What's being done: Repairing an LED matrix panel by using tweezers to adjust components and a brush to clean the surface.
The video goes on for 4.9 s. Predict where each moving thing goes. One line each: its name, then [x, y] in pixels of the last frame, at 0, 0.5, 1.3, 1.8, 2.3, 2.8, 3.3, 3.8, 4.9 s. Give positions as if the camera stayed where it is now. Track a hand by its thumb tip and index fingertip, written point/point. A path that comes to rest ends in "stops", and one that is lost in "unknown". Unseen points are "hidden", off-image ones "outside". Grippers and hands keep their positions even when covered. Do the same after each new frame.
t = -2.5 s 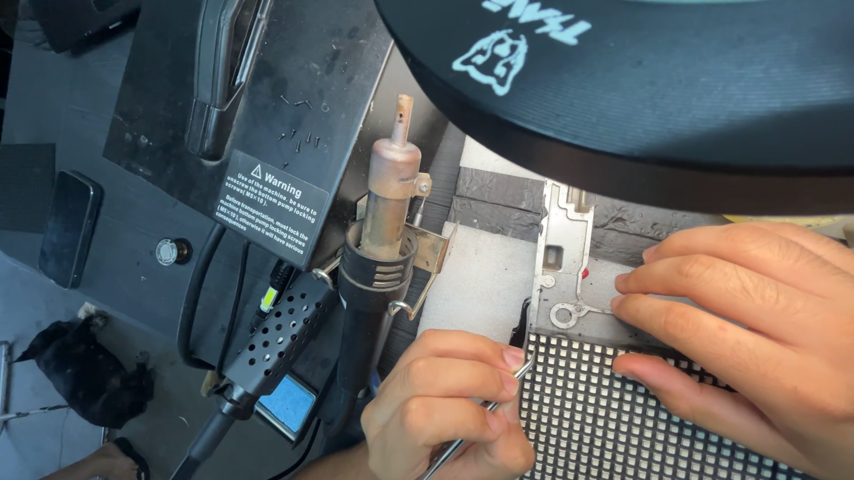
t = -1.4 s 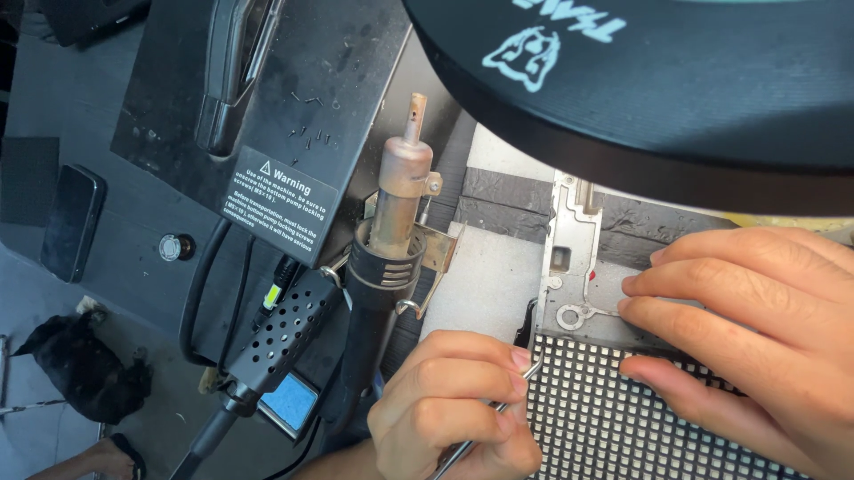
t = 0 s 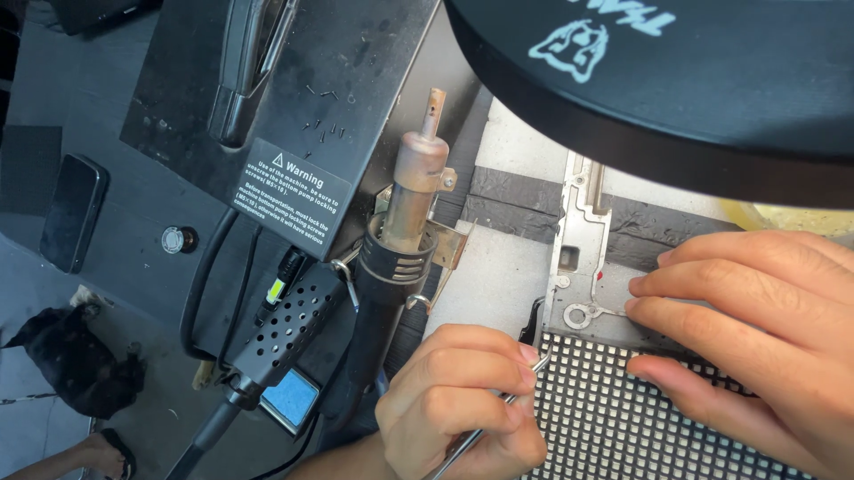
silver tweezers: [486, 424] [487, 420] [487, 420] [489, 421] [501, 424] [508, 426] [498, 425] [500, 423] [467, 426]
left hand: [523, 379]/[509, 410] [526, 383]/[508, 410] [526, 381]/[510, 408] [528, 388]/[505, 414] [545, 399]/[516, 425] [552, 401]/[522, 429] [540, 401]/[511, 420] [541, 394]/[515, 422] [515, 390]/[497, 416]

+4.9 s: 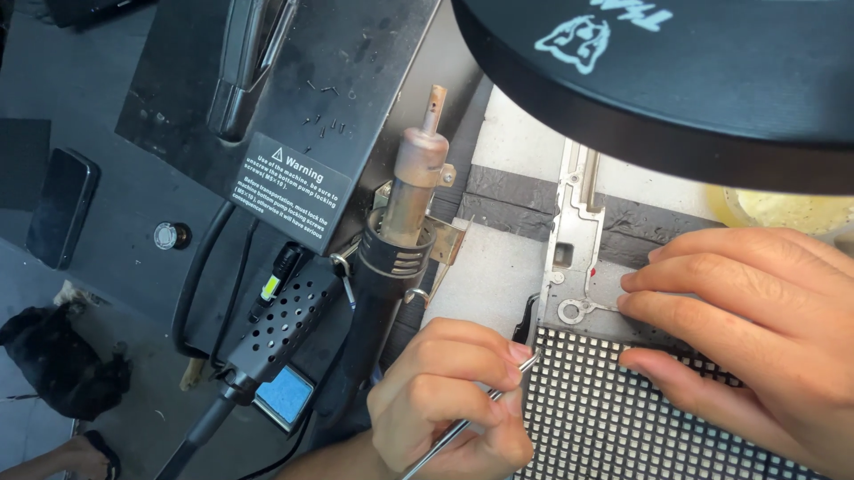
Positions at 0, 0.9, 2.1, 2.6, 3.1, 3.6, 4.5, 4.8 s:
silver tweezers: [467, 419] [467, 419] [456, 416] [445, 419] [490, 400] [455, 289] stops
left hand: [513, 383]/[496, 408] [509, 379]/[495, 404] [509, 381]/[489, 405] [496, 389]/[473, 405] [498, 412]/[495, 407] [429, 425]/[448, 410] outside outside
right hand: [622, 363]/[629, 305] [623, 362]/[626, 303] [622, 365]/[625, 306] [627, 370]/[629, 308] [630, 415]/[626, 359] [596, 450]/[587, 401] outside/[508, 450] [526, 476]/[520, 431]

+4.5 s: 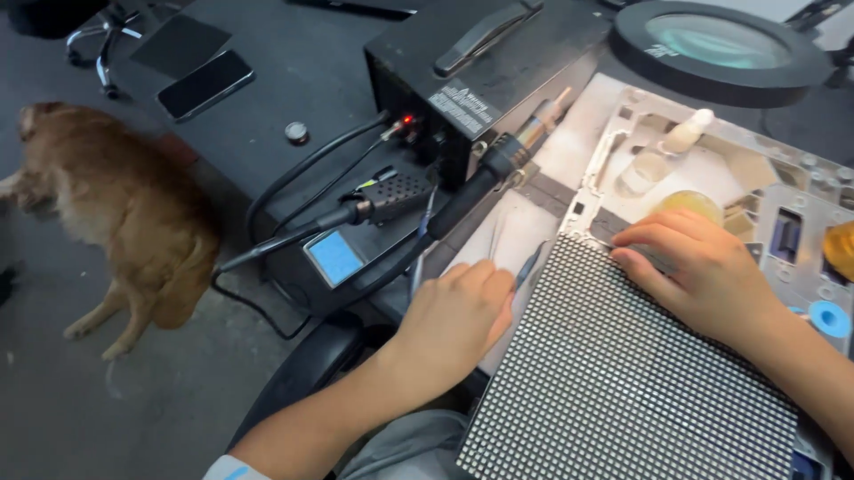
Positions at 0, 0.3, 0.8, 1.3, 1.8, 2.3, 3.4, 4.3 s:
blue toothbrush: [423, 233] [423, 233] [423, 233] [446, 254] [486, 326] [577, 332] [537, 261] [593, 282]
left hand: [505, 302]/[489, 306] [394, 327]/[403, 325] [385, 277]/[375, 285] [445, 308]/[420, 322] [445, 361]/[428, 383] [553, 348]/[573, 324] [550, 262]/[565, 242] [549, 280]/[587, 259]
right hand: [619, 258]/[616, 250] [623, 262]/[617, 252] [636, 275]/[630, 262] [645, 280]/[639, 266] [660, 293]/[653, 253] [685, 305]/[659, 285] [657, 299]/[665, 263] [666, 320]/[676, 281]

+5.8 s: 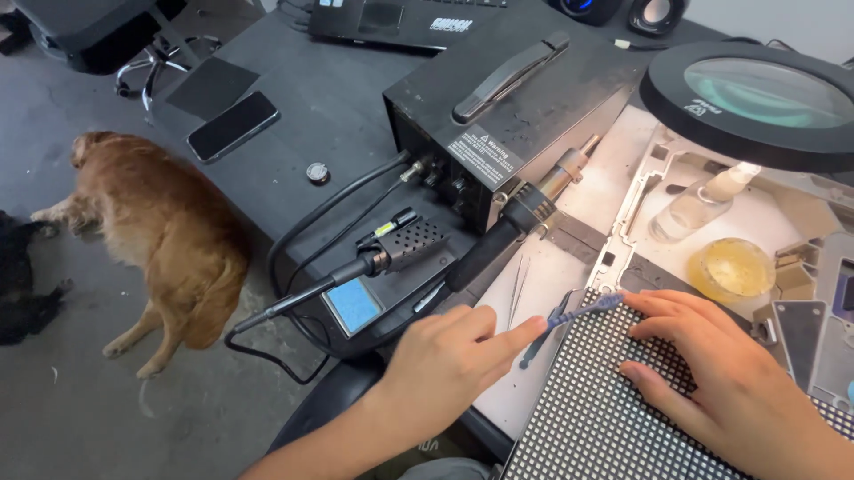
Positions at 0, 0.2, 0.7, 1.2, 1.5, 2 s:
blue toothbrush: [558, 321] [569, 320] [562, 295] [553, 299] [553, 303] [542, 298]
left hand: [501, 334]/[539, 319] [500, 334]/[544, 323] [521, 308]/[550, 297] [522, 313]/[531, 300] [521, 309]/[540, 298] [527, 314]/[531, 294]
right hand: [630, 378]/[633, 341] [632, 377]/[639, 341] [638, 359]/[647, 327] [644, 345]/[653, 308] [644, 331]/[656, 306] [644, 312]/[658, 300]

